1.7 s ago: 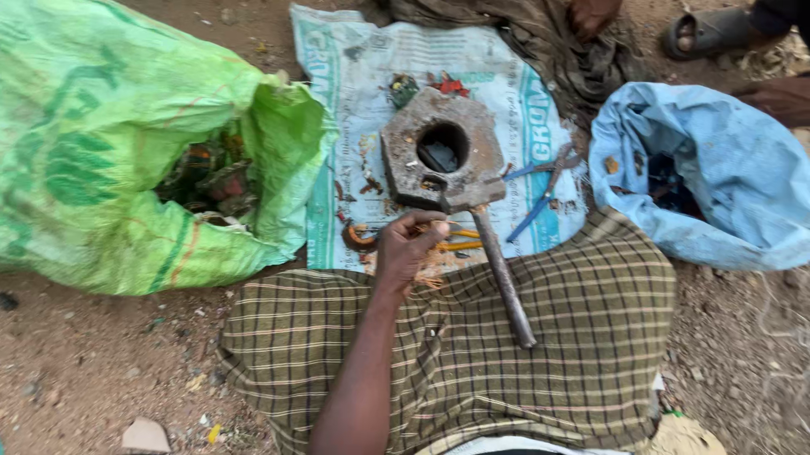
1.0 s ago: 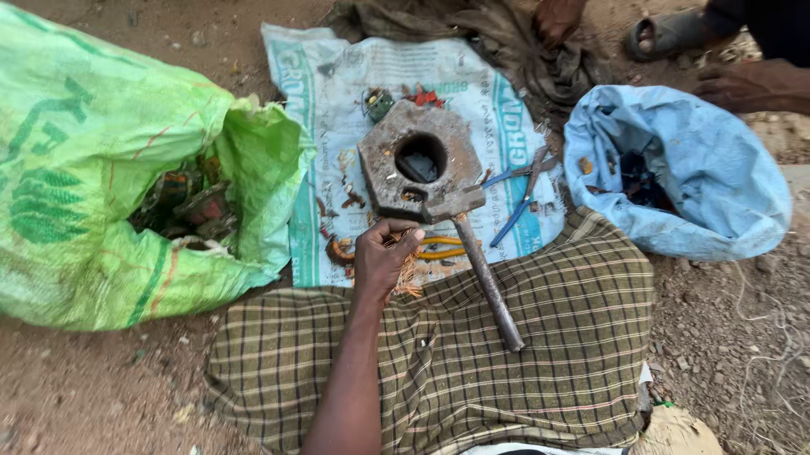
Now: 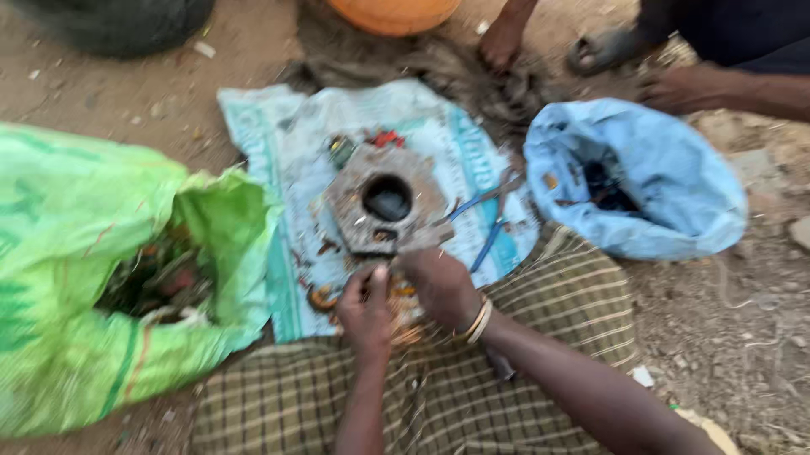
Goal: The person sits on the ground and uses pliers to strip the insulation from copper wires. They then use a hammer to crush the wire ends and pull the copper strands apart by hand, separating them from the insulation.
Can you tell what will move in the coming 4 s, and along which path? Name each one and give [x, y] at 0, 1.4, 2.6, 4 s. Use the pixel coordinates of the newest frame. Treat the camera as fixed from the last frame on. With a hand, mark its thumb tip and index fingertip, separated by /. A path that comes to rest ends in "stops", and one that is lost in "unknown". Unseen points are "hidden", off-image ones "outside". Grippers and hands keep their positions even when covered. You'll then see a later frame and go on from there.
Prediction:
bundle of copper wire strands: [395, 303] [376, 308] [376, 303] [372, 319]
left hand: [382, 270]/[383, 267] [383, 289]/[381, 279] [410, 303]/[382, 275] [362, 284]/[363, 275]
right hand: [407, 276]/[398, 262] [399, 271]/[393, 262] [397, 287]/[398, 277] [541, 218]/[534, 208]

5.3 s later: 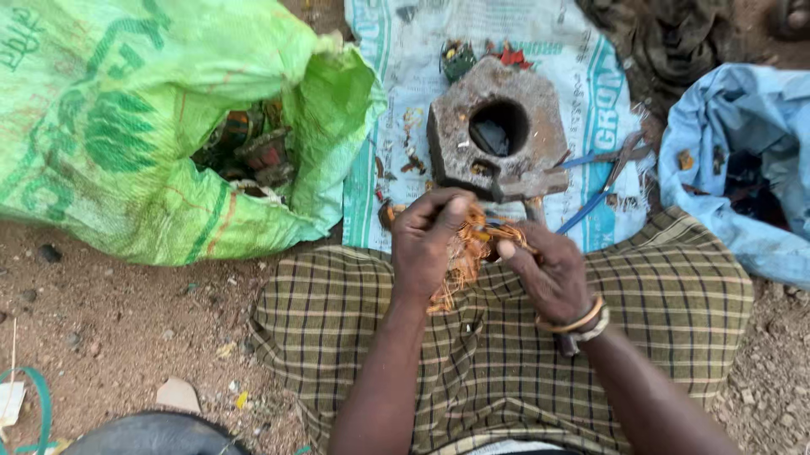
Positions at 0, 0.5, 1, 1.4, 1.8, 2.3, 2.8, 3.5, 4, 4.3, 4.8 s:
bundle of copper wire strands: [466, 250] [469, 230] [482, 241] [484, 244] [490, 243] [497, 247] [476, 254] [472, 226] [456, 232] [482, 234] [485, 241]
left hand: [467, 200]/[474, 194] [482, 205]/[476, 178] [494, 213]/[490, 210] [483, 205]/[483, 210] [487, 216]/[489, 205] [495, 223]/[505, 202] [470, 206]/[477, 192] [493, 235]/[489, 193] [451, 187]/[450, 187] [508, 237]/[498, 190] [507, 254]/[505, 210]
right hand: [502, 241]/[495, 230] [496, 230]/[498, 210] [497, 230]/[502, 214] [512, 228]/[508, 213] [523, 225]/[516, 214] [514, 219]/[504, 219] [737, 223]/[772, 193] [505, 236]/[502, 216] [530, 237]/[529, 223] [527, 232]/[521, 215] [529, 232]/[528, 219]

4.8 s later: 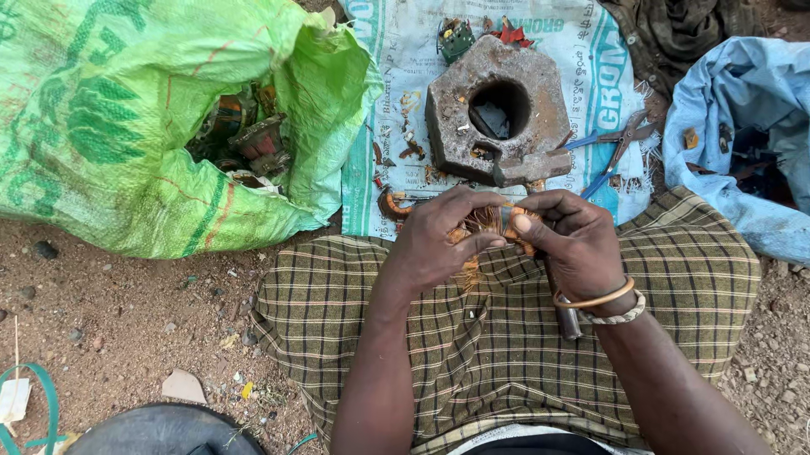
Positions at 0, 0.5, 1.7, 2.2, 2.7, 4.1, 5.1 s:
metal-handled hammer: [545, 233] [545, 233] [545, 233] [545, 233] [545, 233] [521, 177] [541, 227]
bundle of copper wire strands: [480, 231] [477, 224] [489, 231] [469, 238] [477, 213] [444, 167] [454, 203]
left hand: [502, 244]/[499, 200] [501, 215]/[495, 208] [502, 204]/[499, 202] [476, 196]/[479, 188] [481, 198]/[483, 174] [448, 174]/[428, 137] [479, 188]/[476, 177]
right hand: [524, 221]/[524, 208] [519, 223]/[524, 211] [515, 215]/[518, 202] [495, 213]/[496, 195] [492, 194]/[493, 180] [518, 201]/[537, 172] [496, 184]/[499, 162]

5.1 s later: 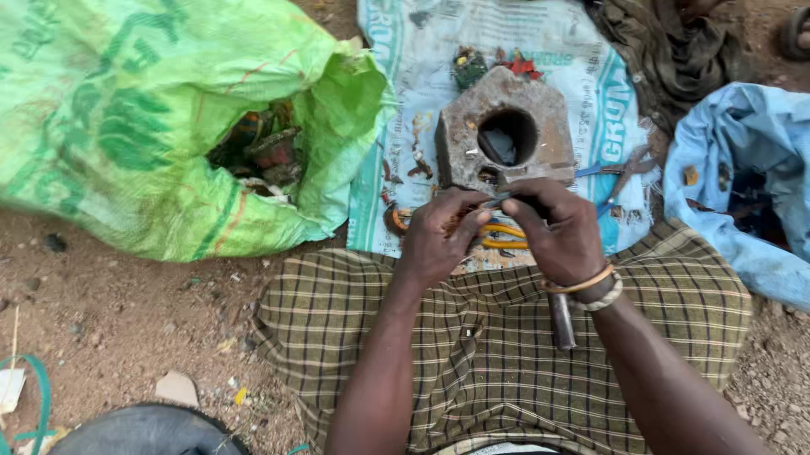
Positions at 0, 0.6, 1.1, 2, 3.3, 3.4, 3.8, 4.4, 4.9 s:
bundle of copper wire strands: [463, 220] [484, 229] [491, 231] [471, 231] [471, 229] [472, 235] [472, 232] [474, 229] [482, 252]
small dark core fragment: [496, 202] [501, 206] [503, 215] [492, 223] [496, 221] [494, 229] [540, 213] hidden hidden
left hand: [488, 207]/[485, 197] [493, 210]/[493, 202] [497, 220]/[494, 208] [509, 242]/[492, 211] [508, 234]/[495, 200] [510, 240]/[498, 198] [498, 237]/[501, 228] [505, 241]/[499, 204] [510, 256]/[505, 198]
right hand: [504, 204]/[508, 184] [517, 197]/[515, 195] [516, 203]/[509, 196] [505, 220]/[500, 216] [514, 220]/[506, 216] [513, 221]/[506, 216] [550, 209]/[541, 203] [586, 248]/[582, 219] [515, 248]/[506, 228]

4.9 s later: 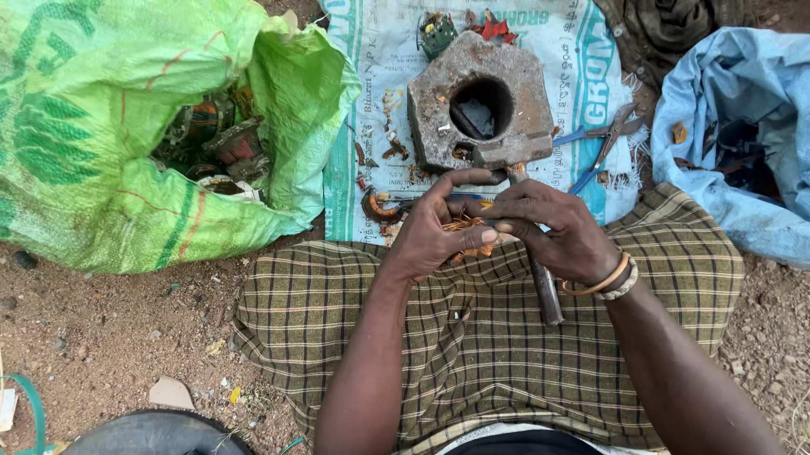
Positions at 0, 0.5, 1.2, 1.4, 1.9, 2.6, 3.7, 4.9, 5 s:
bundle of copper wire strands: [467, 238] [440, 241] [379, 199] [378, 197] [380, 200] [362, 198] [362, 195] [357, 176] [363, 177]
left hand: [495, 241]/[489, 178] [458, 233]/[454, 218] [373, 179]/[362, 167] [374, 180]/[364, 168] [374, 182]/[366, 169] [345, 177]/[335, 167] [340, 165]/[328, 160] [347, 155]/[344, 146] [349, 154]/[345, 146]
right hand: [502, 231]/[490, 211] [541, 203]/[533, 204] [443, 255]/[445, 257] [465, 235]/[465, 237] [472, 211]/[485, 211] [496, 211]/[497, 211] [476, 283]/[473, 293] [477, 171]/[478, 168] [473, 162]/[465, 151]

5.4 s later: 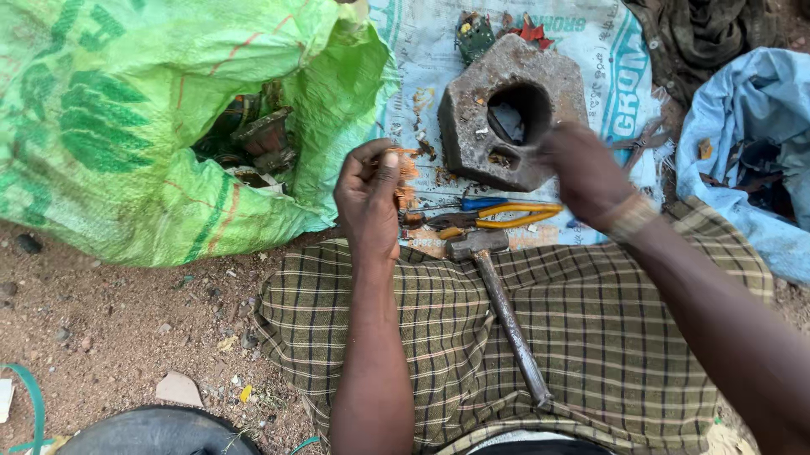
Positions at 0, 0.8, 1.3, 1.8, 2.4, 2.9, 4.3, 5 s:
bundle of copper wire strands: [402, 178] [466, 189] [471, 217] [466, 224] [473, 234] hidden hidden [460, 244]
small copper-wound core piece: hidden [502, 266] [510, 217] [524, 203] [517, 221] [521, 236] [514, 230] [508, 243]
left hand: [397, 155]/[391, 143] [442, 166]/[435, 160] [500, 212]/[492, 170] [487, 221]/[491, 187] [510, 229]/[514, 200] [463, 199]/[467, 189] [519, 242]/[511, 210] [455, 188]/[449, 178]
right hand: [562, 158]/[547, 157] [498, 242]/[480, 229] [512, 226]/[518, 201] [528, 217]/[528, 202] [528, 231]/[523, 213] [526, 242]/[528, 228] [516, 247]/[521, 226] [513, 259]/[516, 243]

